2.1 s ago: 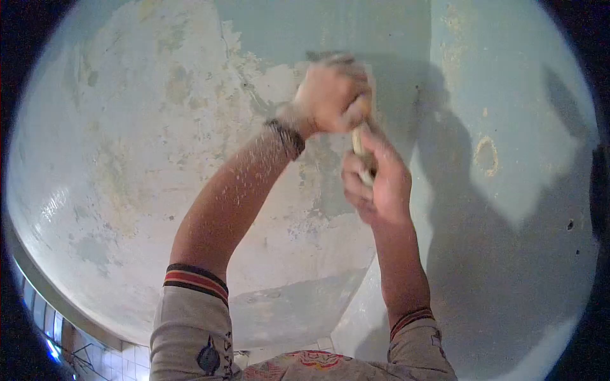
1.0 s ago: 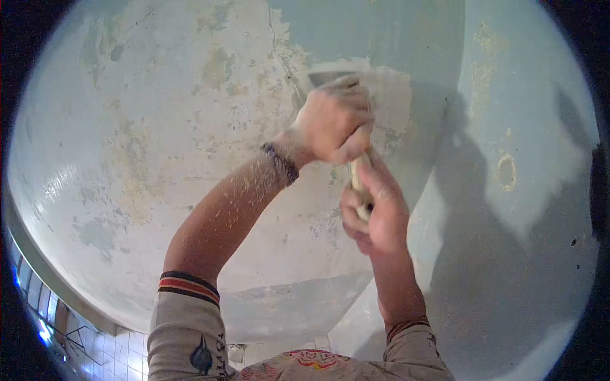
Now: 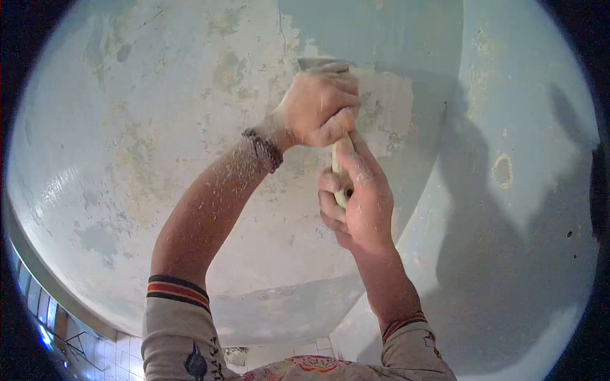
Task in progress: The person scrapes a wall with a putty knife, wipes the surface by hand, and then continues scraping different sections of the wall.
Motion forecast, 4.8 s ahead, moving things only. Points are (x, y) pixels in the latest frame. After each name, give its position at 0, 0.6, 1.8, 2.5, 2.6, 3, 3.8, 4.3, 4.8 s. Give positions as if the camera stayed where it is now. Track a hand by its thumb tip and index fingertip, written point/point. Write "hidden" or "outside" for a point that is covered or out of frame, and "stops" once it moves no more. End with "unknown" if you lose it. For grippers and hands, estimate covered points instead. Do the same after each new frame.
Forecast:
putty knife with pale handle: (336, 130) (348, 104) (347, 106) (361, 334) (365, 318) (369, 281) (403, 277) (408, 226) (412, 181)
left hand: (352, 113)/(337, 105) (363, 96)/(349, 91) (362, 96)/(347, 88) (264, 352)/(262, 345) (254, 356)/(254, 351) (321, 202)/(331, 177) (383, 220)/(393, 189) (407, 215)/(412, 196) (421, 191)/(417, 182)
right hand: (348, 138)/(337, 119) (364, 114)/(346, 103) (362, 113)/(343, 103) (362, 339)/(365, 333) (364, 328)/(369, 319) (380, 292)/(372, 286) (407, 290)/(403, 283) (406, 247)/(404, 232) (420, 199)/(408, 189)

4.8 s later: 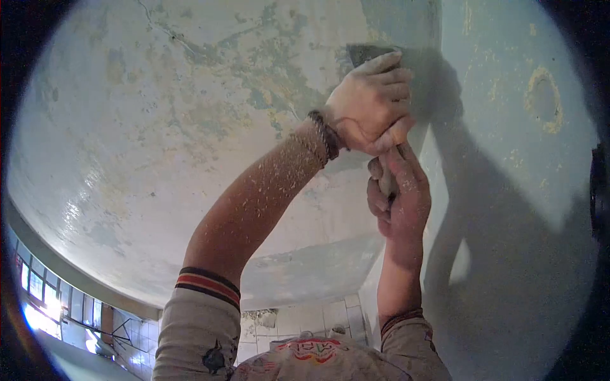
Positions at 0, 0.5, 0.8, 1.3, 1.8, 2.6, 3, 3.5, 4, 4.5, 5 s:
putty knife with pale handle: (384, 122) (383, 148) (381, 139) (372, 146) (350, 95) (339, 114) (319, 115) (280, 48) (251, 44) (343, 280) (377, 251)
left hand: (405, 138)/(399, 123) (404, 144)/(395, 132) (401, 135)/(393, 125) (393, 150)/(386, 136) (374, 98)/(366, 87) (362, 108)/(358, 95) (338, 111)/(338, 97) (309, 41)/(314, 35) (277, 34)/(287, 23) (330, 269)/(339, 252) (317, 143)/(306, 91)
right hand: (394, 152)/(381, 136) (392, 169)/(384, 149) (391, 165)/(381, 145) (381, 169)/(371, 151) (363, 128)/(352, 113) (345, 136)/(335, 123) (325, 142)/(320, 124) (278, 66)/(274, 61) (244, 63)/(244, 71) (349, 287)/(350, 277) (369, 280)/(383, 260)

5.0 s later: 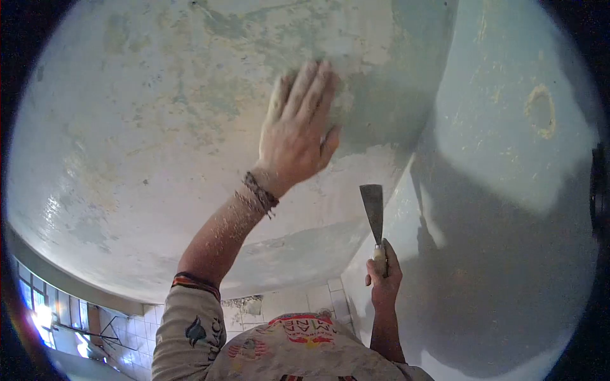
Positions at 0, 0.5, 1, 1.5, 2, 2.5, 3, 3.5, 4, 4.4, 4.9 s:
putty knife with pale handle: (377, 232) (381, 228) (356, 216) (355, 208) (359, 189) (357, 195) (361, 189) (361, 191) (364, 181) (364, 161) (360, 183)
left hand: (336, 126)/(332, 75) (342, 189)/(346, 154) (352, 216)/(353, 208) (359, 194)/(367, 196) (362, 180)/(373, 184) (360, 182)/(372, 186) (362, 177)/(374, 182) (362, 180)/(372, 183) (366, 167)/(378, 174) (365, 151)/(375, 155) (362, 163)/(373, 169)
right hand: (371, 260)/(383, 241) (382, 252)/(383, 236) (352, 245)/(367, 225) (363, 227)/(360, 210) (369, 216)/(366, 199) (365, 218)/(365, 200) (369, 214)/(369, 197) (369, 218)/(370, 200) (373, 208)/(373, 190) (374, 193)/(373, 174) (368, 202)/(369, 184)

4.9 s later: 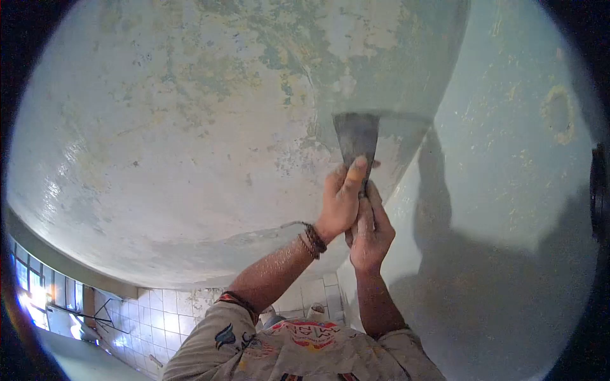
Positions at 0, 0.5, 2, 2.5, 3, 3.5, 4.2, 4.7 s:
putty knife with pale handle: (358, 175) (356, 156) (355, 115) (337, 126) (351, 135) (359, 117) (342, 54) (345, 27)
left hand: (361, 154)/(374, 162) (357, 141)/(371, 149) (353, 94)/(374, 107) (337, 102)/(358, 112) (354, 110)/(372, 123) (360, 97)/(378, 112) (340, 28)/(364, 45) outside/(366, 14)
right hand: (366, 197)/(369, 177) (362, 191)/(367, 169) (368, 154)/(368, 129) (351, 160)/(352, 138) (362, 162)/(362, 140) (370, 153)/(367, 131) (360, 89)/(354, 76) (365, 44)/(354, 31)

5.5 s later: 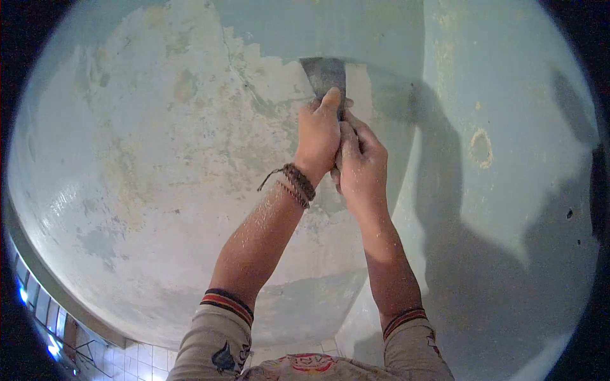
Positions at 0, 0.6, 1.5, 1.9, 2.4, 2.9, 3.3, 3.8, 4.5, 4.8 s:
putty knife with pale handle: (335, 114) (288, 60) (239, 52) (228, 34) (238, 24) (304, 318) (343, 237) outside outside (137, 4)
left hand: (335, 85)/(349, 97) (287, 52)/(301, 66) (241, 34)/(254, 41) (237, 14)/(247, 26) (242, 9)/(252, 24) (274, 276)/(275, 274) outside (178, 23)/outside (147, 48)/(130, 22) (135, 61)/(120, 34)
right hand: (347, 119)/(340, 116) (299, 82)/(294, 83) (236, 55)/(241, 53) (219, 33)/(224, 36) (231, 26)/(240, 33) (305, 322)/(307, 321) (339, 260)/(352, 239) (306, 12)/outside outside (143, 28)/(150, 11)

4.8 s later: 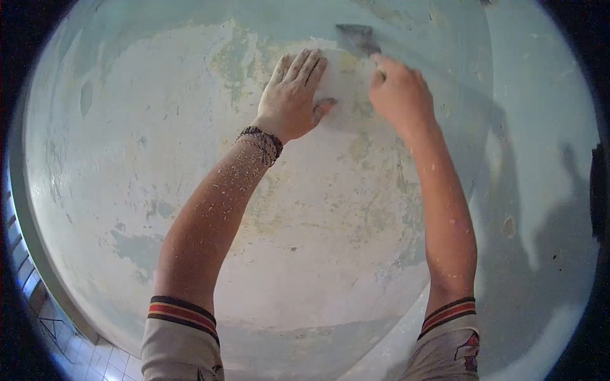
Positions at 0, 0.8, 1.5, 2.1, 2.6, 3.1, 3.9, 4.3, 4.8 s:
putty knife with pale handle: (375, 54) (340, 59) (276, 84) (240, 37) (356, 366) (387, 317) (379, 319) stops
left hand: (332, 99)/(323, 58) (301, 95)/(281, 50) (259, 142)/(231, 93) (262, 166)/(238, 121) (242, 259)/(225, 237) (315, 352)/(302, 331) (378, 327)/(380, 318) (384, 318)/(387, 315) (382, 319)/(391, 318)
right hand: (379, 87)/(378, 70) (345, 80)/(346, 64) (281, 98)/(284, 87) (254, 69)/(252, 50) (353, 376)/(358, 366) (392, 324)/(393, 321) (384, 320)/(385, 316) (384, 322)/(384, 318) (383, 323)/(382, 320)

